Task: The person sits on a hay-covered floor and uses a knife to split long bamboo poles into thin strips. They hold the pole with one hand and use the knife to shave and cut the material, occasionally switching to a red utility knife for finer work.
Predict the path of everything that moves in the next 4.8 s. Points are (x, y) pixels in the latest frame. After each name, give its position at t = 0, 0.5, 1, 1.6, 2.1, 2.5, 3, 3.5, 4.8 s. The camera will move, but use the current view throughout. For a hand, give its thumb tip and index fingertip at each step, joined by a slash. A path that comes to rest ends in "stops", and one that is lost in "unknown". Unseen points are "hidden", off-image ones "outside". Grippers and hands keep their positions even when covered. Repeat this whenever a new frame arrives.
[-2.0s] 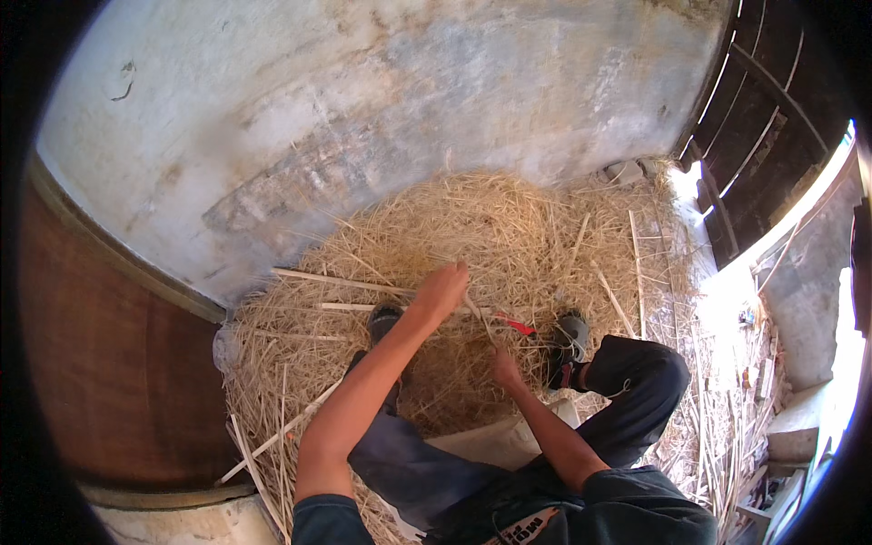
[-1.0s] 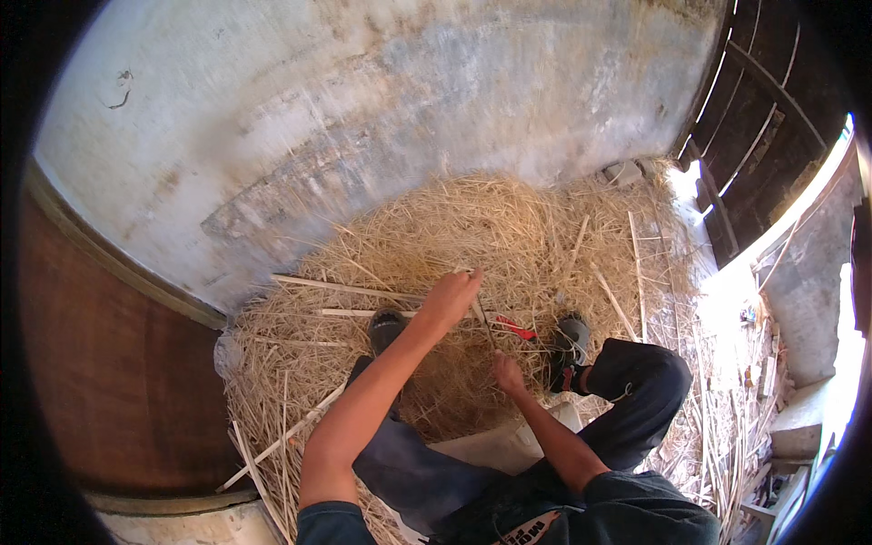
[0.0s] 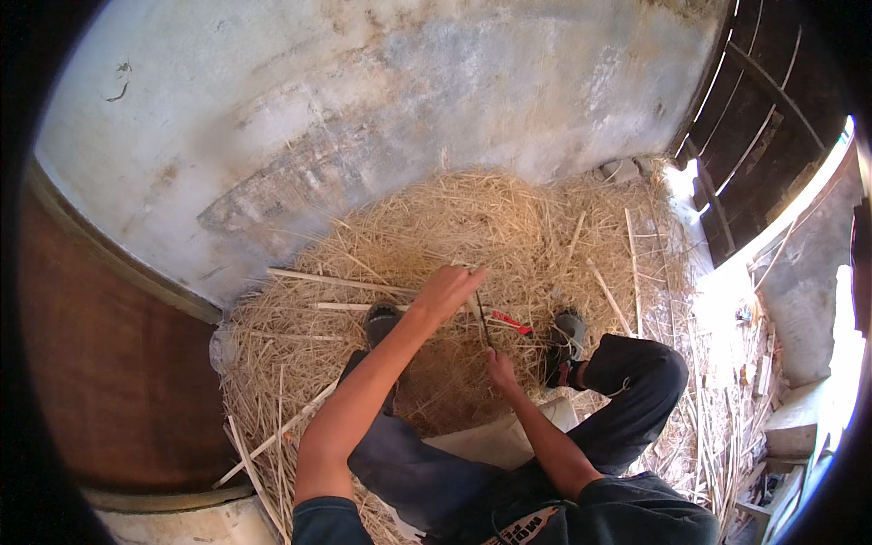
large black knife: (484, 324) (496, 300) (484, 344) (485, 344) (481, 347) (489, 339) (485, 334) (487, 335) (480, 338)
left hand: (461, 288)/(474, 273) (448, 290)/(450, 291) (454, 302)/(456, 303) (460, 304)/(462, 304) (463, 302)/(465, 304) (469, 302)/(469, 304) (459, 300)/(460, 304) (458, 300)/(458, 302) (453, 299)/(454, 301)
right hand: (489, 347)/(491, 356) (502, 326)/(501, 340) (481, 349)/(486, 352) (486, 347)/(488, 361) (477, 354)/(480, 364) (487, 357)/(495, 367) (485, 349)/(489, 362) (494, 344)/(496, 359) (482, 355)/(484, 366)

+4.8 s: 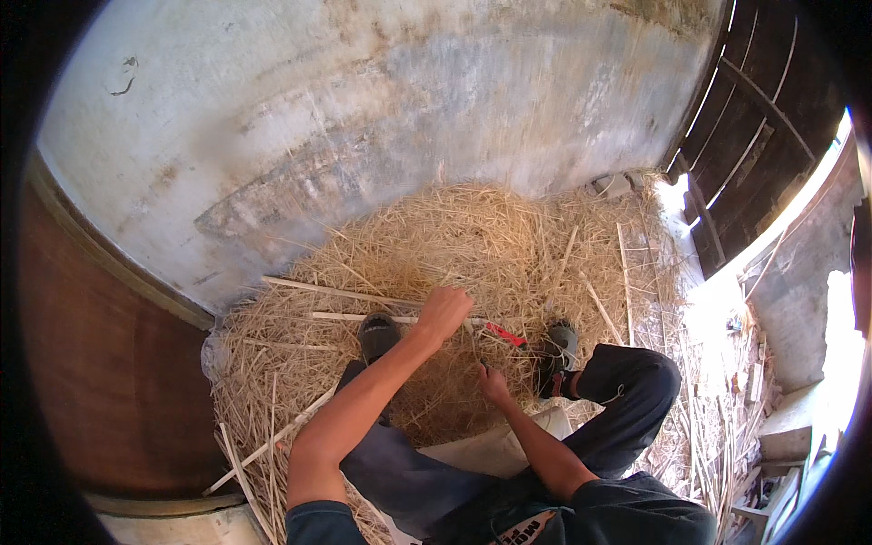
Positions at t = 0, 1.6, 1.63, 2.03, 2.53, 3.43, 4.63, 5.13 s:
large black knife: (477, 349) (483, 336) (491, 340) (513, 271) (486, 352) (489, 353) (477, 353) (484, 337)
right hand: (478, 365)/(481, 376) (494, 349)/(491, 360) (497, 349)/(494, 361) (504, 315)/(497, 324) (479, 367)/(482, 374) (481, 368)/(485, 377) (483, 359)/(485, 373) (493, 353)/(485, 365)

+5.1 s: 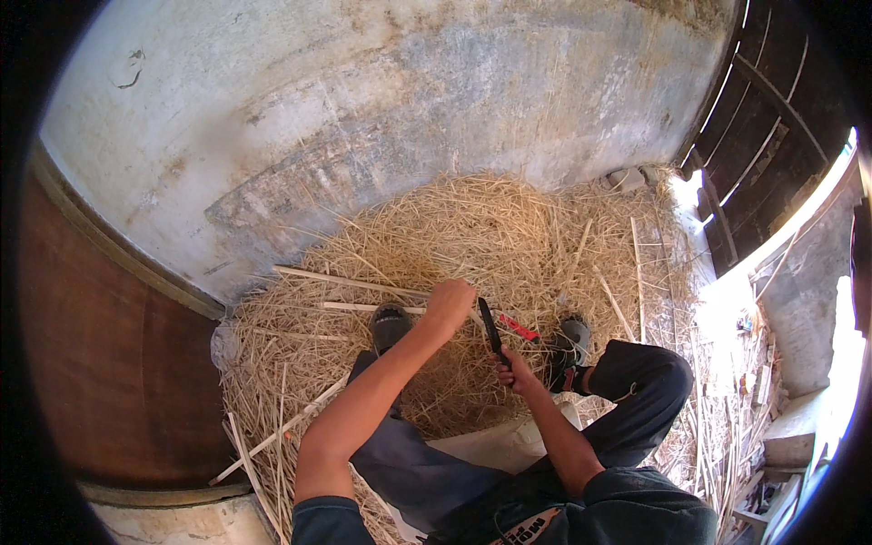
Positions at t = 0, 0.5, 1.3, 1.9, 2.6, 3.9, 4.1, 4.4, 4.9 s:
large black knife: (492, 331) (504, 325) (493, 342) (508, 317) (489, 347) (490, 301) (512, 263) (492, 348) (497, 333)
left hand: (454, 304)/(453, 307) (447, 308)/(448, 306) (454, 300)/(459, 280) (446, 308)/(448, 303) (456, 311)/(458, 304) (454, 317)/(454, 311) (452, 316)/(454, 306) (449, 320)/(447, 323) (444, 319)/(445, 326)
right hand: (501, 348)/(493, 359) (509, 343)/(495, 352) (489, 356)/(490, 367) (506, 340)/(505, 352) (492, 366)/(502, 367) (499, 331)/(500, 340) (503, 312)/(499, 310) (493, 368)/(503, 368) (510, 351)/(518, 346)

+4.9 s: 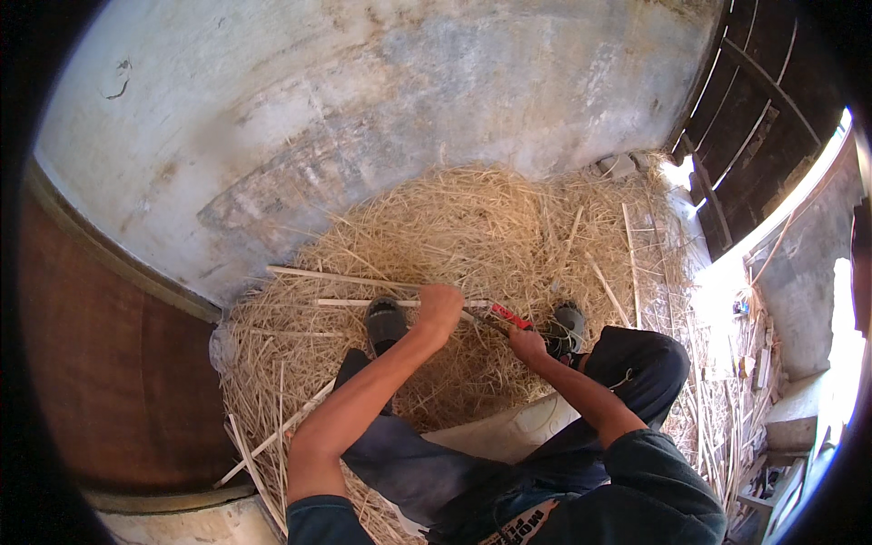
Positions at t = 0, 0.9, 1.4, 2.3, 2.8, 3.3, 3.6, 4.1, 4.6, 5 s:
large black knife: (493, 323) (493, 296) (461, 232) (480, 212) (480, 211) (466, 261) (506, 210) (506, 206) (530, 193) (563, 163)
bamboo strip: (467, 317) (451, 317) (466, 257) (480, 252) (482, 262) (482, 261) (489, 268) (498, 284) (498, 300) (462, 281)
left hand: (438, 309)/(439, 317) (420, 359)/(411, 352) (450, 363)/(441, 370) (467, 373)/(478, 387) (470, 379)/(468, 385) (474, 377)/(469, 384) (479, 379)/(475, 387) (476, 395)/(470, 403) (472, 411)/(467, 420) (449, 402)/(461, 421)
right hand: (507, 340)/(515, 335) (492, 306)/(496, 308) (495, 258)/(506, 243) (521, 246)/(536, 240) (524, 245)/(537, 234) (524, 265)/(534, 251) (532, 238)/(539, 240) (542, 229)/(556, 225) (556, 221)/(566, 221) (588, 198)/(589, 215)

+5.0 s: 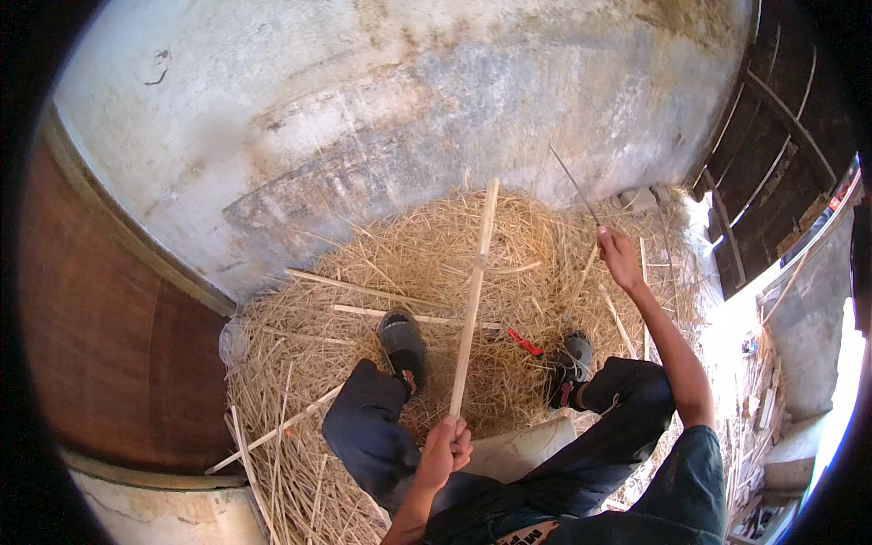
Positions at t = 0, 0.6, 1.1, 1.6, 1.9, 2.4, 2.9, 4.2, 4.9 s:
large black knife: (580, 193) (462, 277) (483, 262) (481, 261) (477, 257) (461, 277) (479, 241) (478, 292) (476, 333)
bamboo strip: (473, 302) (474, 272) (478, 288) (476, 292) (474, 291) (470, 279) (466, 279) (454, 299) (463, 297)
left hand: (449, 417)/(459, 436) (462, 395)/(475, 417) (462, 403)/(472, 426) (461, 405)/(469, 429) (463, 405)/(479, 420) (458, 392)/(475, 408) (454, 393)/(457, 392) (458, 265)/(456, 252) (457, 262)/(460, 249)
right hand: (602, 230)/(602, 246) (515, 309)/(530, 298) (521, 292)/(534, 276) (520, 290)/(533, 271) (523, 284)/(534, 270) (513, 303)/(528, 295) (520, 267)/(532, 272) (486, 323)/(482, 331) (477, 345)/(481, 352)

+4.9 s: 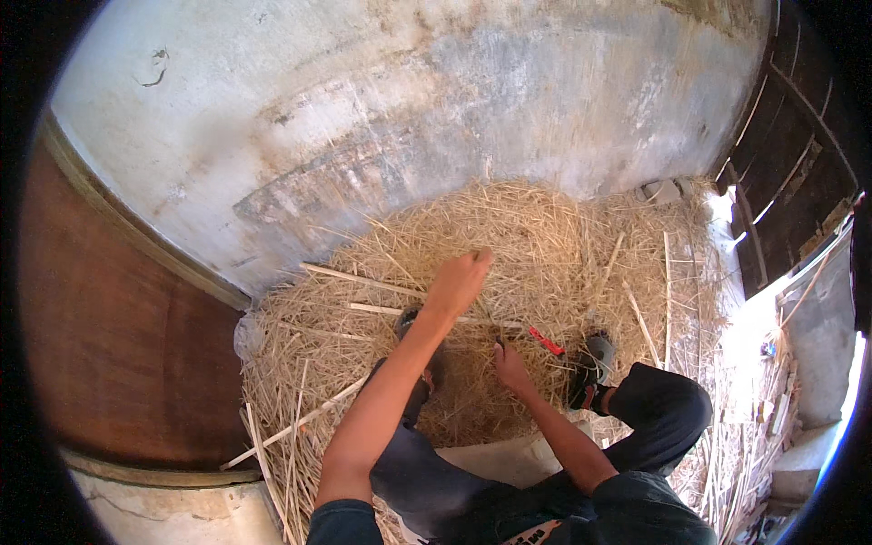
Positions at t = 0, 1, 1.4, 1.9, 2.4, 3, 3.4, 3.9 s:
large black knife: (493, 331) (500, 331) (502, 328) (510, 281) (497, 336) (502, 316) (502, 334) (498, 345)
bamboo strip: (481, 298) (483, 304) (483, 307) (474, 301) (479, 308) (482, 309) (482, 310) (466, 311)
left hand: (475, 262)/(478, 248) (502, 240)/(494, 281) (500, 250)/(492, 283) (479, 237)/(484, 267) (501, 248)/(487, 275) (503, 246)/(495, 273) (498, 249)/(499, 266) (492, 259)/(496, 271)
right hand: (495, 343)/(498, 350) (498, 341)/(507, 353) (504, 339)/(512, 347) (521, 315)/(509, 322) (500, 351)/(511, 348) (515, 331)/(512, 346) (514, 341)/(515, 345) (512, 363)/(515, 376)

